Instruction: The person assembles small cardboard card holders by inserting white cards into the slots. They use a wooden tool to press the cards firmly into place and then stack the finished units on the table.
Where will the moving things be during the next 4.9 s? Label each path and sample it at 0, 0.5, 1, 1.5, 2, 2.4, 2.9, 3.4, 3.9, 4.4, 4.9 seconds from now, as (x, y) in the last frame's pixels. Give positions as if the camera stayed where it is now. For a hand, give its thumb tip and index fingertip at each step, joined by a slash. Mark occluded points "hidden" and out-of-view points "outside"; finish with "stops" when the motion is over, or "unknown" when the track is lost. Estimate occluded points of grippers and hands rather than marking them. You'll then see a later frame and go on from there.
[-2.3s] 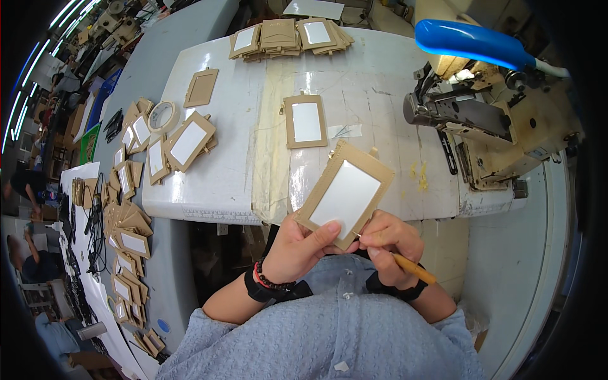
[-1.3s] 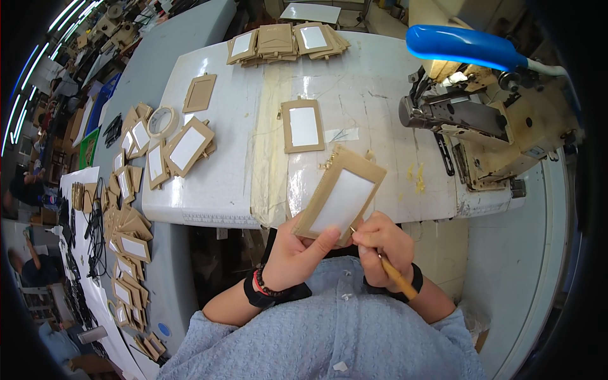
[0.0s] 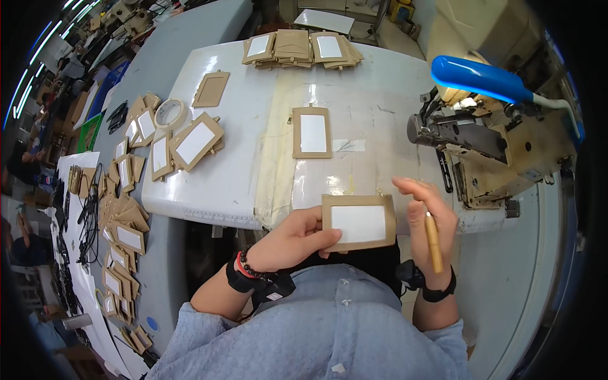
wooden-handled awl: (433, 237) (370, 248) (404, 263) (387, 265) (368, 273) (393, 240) (392, 264) (392, 265) (378, 271) (392, 229) (393, 266)
tan card holder with white window: (358, 222) (336, 215) (344, 238) (347, 244) (345, 237) (344, 238) (350, 241) (352, 243) (348, 235) (349, 224) (355, 237)
left hand: (339, 230)/(348, 224) (327, 201)/(343, 198) (337, 246)/(348, 225) (342, 253)/(351, 232) (336, 253)/(345, 228) (339, 255)/(342, 236) (345, 252)/(353, 236) (345, 253)/(355, 235) (336, 253)/(342, 225) (340, 244)/(347, 209) (348, 245)/(358, 226)
right hand: (403, 202)/(406, 180) (365, 211)/(365, 195) (373, 246)/(365, 239) (356, 250)/(355, 241) (347, 247)/(347, 241) (356, 237)/(357, 237) (360, 244)/(357, 241) (359, 246)/(357, 242) (349, 246)/(352, 241) (358, 224)/(352, 226) (363, 250)/(363, 241)

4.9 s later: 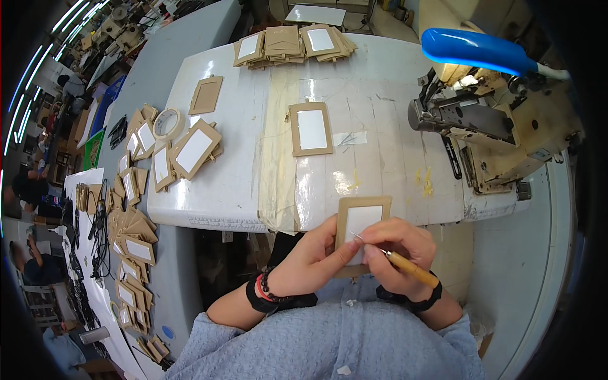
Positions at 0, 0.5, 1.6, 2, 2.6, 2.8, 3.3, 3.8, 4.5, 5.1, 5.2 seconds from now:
wooden-handled awl: (403, 263) (399, 261) (438, 242) (421, 232) (421, 240) (420, 232) (418, 230) (425, 232) (426, 207) (422, 200) (421, 200)
tan card holder with white window: (362, 234) (362, 236) (362, 225) (364, 229) (359, 231) (360, 236) (360, 234) (368, 226) (369, 203) (366, 197) (365, 196)
left hand: (356, 243)/(365, 222) (355, 246)/(363, 233) (356, 237)/(362, 210) (359, 240)/(363, 207) (338, 208)/(346, 219) (319, 193)/(345, 224) (307, 196)/(339, 226) (348, 231)/(353, 213) (355, 247)/(347, 186) (356, 242)/(346, 180) (355, 239)/(345, 177)
right hand: (371, 247)/(370, 239) (366, 245)/(366, 235) (408, 221)/(399, 221) (385, 211)/(382, 202) (381, 216)/(381, 211) (380, 213)/(377, 212) (379, 211)/(375, 210) (387, 204)/(386, 199) (390, 180)/(384, 177) (386, 172)/(378, 169) (385, 172)/(378, 169)

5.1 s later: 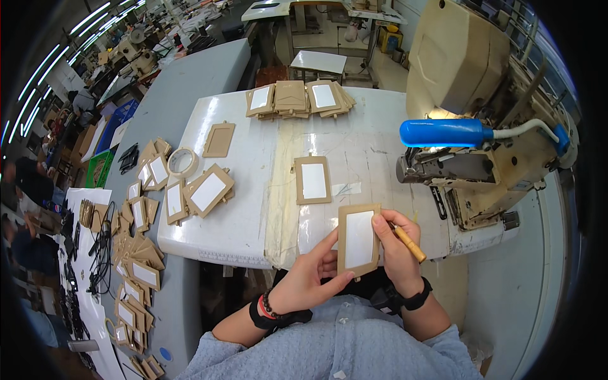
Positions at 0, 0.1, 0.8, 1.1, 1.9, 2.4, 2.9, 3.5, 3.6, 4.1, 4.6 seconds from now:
wooden-handled awl: (407, 240) (406, 240) (394, 273) (391, 274) (393, 275) (397, 248) (390, 278) (394, 274) (403, 254) (415, 272) (402, 244)
tan card holder with white window: (358, 239) (358, 238) (351, 246) (351, 249) (352, 252) (352, 242) (358, 241) (357, 242) (355, 242) (354, 238) (358, 229)
left hand: (349, 277)/(342, 226) (349, 274)/(341, 223) (338, 275)/(335, 228) (336, 281)/(334, 229) (336, 282)/(337, 231) (339, 272)/(336, 224) (341, 274)/(338, 225) (338, 273)/(336, 226) (338, 271)/(336, 226) (341, 265)/(332, 219) (340, 256)/(340, 232)
right hand: (375, 218)/(369, 216) (375, 218)/(369, 216) (371, 259)/(365, 247) (367, 261)/(359, 252) (368, 259)/(359, 252) (372, 239)/(356, 242) (368, 257)/(353, 254) (369, 254)/(353, 254) (375, 244)/(358, 248) (398, 237)/(378, 234) (376, 227)/(375, 213)

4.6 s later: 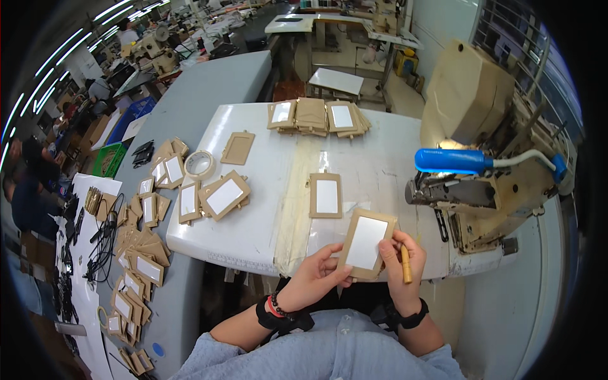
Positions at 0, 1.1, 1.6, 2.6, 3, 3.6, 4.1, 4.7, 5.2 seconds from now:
wooden-handled awl: (406, 260) (434, 271) (417, 270) (425, 264) (423, 265) (385, 276) (390, 296) (403, 276) (405, 276)
tan card holder with white window: (366, 243) (233, 188) (256, 199) (234, 189) stops
tan card holder with white window and gold logo: (174, 168) (174, 168) (174, 168) (177, 165) (163, 165) (303, 258) (340, 280) (350, 256) (349, 255)
tan card holder with white window: (224, 196) hidden (255, 203) hidden hidden hidden hidden hidden hidden
left hand: (346, 268)/(348, 246) (256, 182)/(242, 162) (255, 226)/(230, 181) (185, 166)/(165, 166) (177, 170)/(160, 167) (278, 238)/(321, 237) (316, 244)/(352, 266) (313, 257)/(326, 247) (311, 255)/(324, 243)
right hand: (383, 242)/(383, 230) (421, 257)/(416, 251) (396, 251)/(391, 243) (409, 252)/(407, 240) (406, 256)/(405, 243) (358, 268)/(363, 243) (372, 274)/(372, 263) (376, 269)/(373, 270) (381, 261)/(369, 255)

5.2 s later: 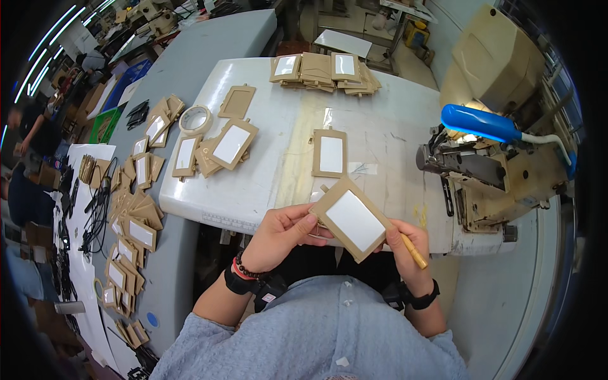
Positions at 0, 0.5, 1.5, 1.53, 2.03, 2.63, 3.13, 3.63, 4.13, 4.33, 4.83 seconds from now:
wooden-handled awl: (411, 248) (413, 245) (408, 255) (408, 254) (402, 265) (405, 263) (399, 260) (396, 248) (372, 262) (378, 261) (381, 260)
tan card holder with white window and gold logo: (354, 219) (354, 217) (355, 218) (355, 218) (346, 228) (345, 227) (321, 237) (329, 221) (313, 226) stops
left hand: (313, 217)/(327, 206) (304, 213)/(320, 204) (299, 217)/(313, 202) (299, 217)/(314, 202) (309, 223)/(325, 195) (307, 225)/(322, 195) (294, 222)/(320, 201) (315, 228)/(317, 199) (305, 222)/(309, 198) stops
right hand: (388, 230)/(374, 222) (393, 225)/(373, 216) (377, 240)/(374, 223) (377, 240)/(374, 223) (390, 235)/(391, 231) (388, 234)/(398, 226) (382, 232)/(387, 227) (362, 251)/(367, 248) (335, 266)/(339, 259) (342, 259)/(345, 255) (349, 253)/(351, 254)

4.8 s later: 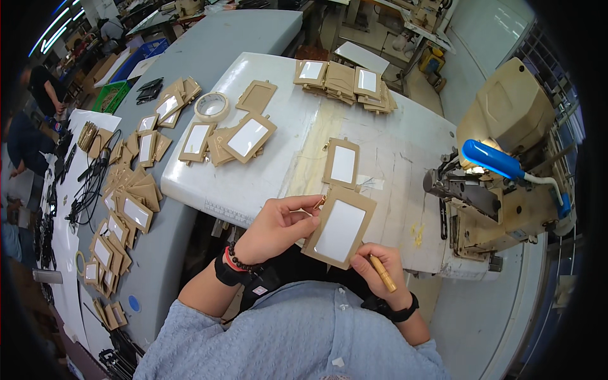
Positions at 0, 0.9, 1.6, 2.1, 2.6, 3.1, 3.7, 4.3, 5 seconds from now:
wooden-handled awl: (380, 271) (386, 266) (388, 263) (402, 261) (388, 265) (391, 267) (399, 265) (437, 275) (429, 261)
tan card holder with white window and gold logo: (339, 229) (345, 225) (347, 222) (377, 211) (376, 214) (383, 215) (392, 211) (350, 71) (337, 73)
left hand: (315, 221)/(321, 199) outside outside (349, 281)/(349, 276) (344, 230)/(347, 217) (345, 229)/(348, 219) (353, 222)/(357, 215) (333, 76)/(329, 81) (157, 112)/(154, 124)
right hand: (351, 260)/(352, 262) (360, 253)/(360, 258) (362, 248)/(359, 253) (382, 242)/(375, 247) (368, 245)/(368, 247) (370, 246)/(371, 247) (381, 244)/(377, 248) (431, 255)/(419, 262) (423, 247)/(408, 254)

